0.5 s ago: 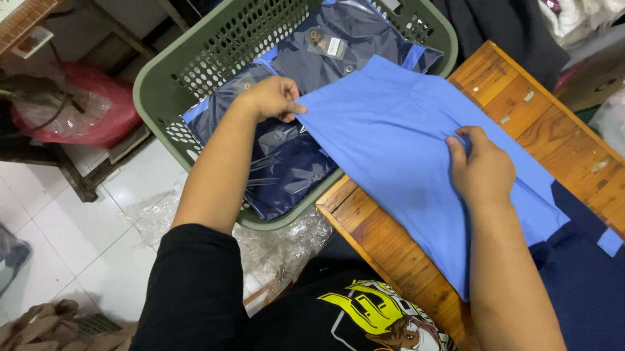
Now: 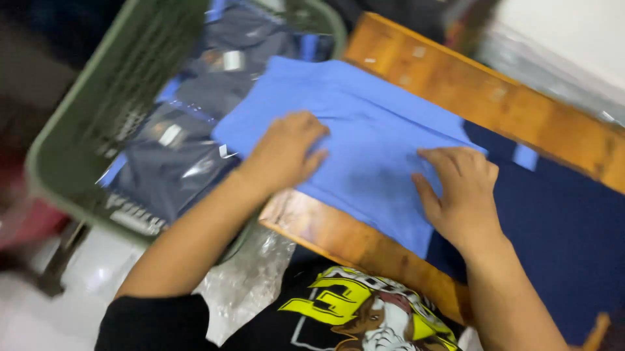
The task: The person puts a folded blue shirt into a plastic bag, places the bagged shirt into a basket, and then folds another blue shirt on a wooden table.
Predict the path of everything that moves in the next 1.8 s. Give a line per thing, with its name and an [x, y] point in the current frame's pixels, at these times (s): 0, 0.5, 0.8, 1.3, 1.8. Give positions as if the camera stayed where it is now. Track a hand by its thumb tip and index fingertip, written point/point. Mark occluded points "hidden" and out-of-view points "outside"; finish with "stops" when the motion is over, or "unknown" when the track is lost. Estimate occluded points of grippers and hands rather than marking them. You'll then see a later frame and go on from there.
light blue and navy shirt: [444, 190] [459, 195] [467, 203] [497, 213] [528, 224]
left hand: [321, 153]/[325, 133] [481, 221]/[510, 211] [484, 265]/[533, 249] [545, 287]/[547, 282] [576, 264]/[601, 229]
right hand: [420, 177]/[426, 152] [609, 314]/[622, 292] [549, 330]/[563, 308] [548, 340]/[579, 321] [613, 330]/outside

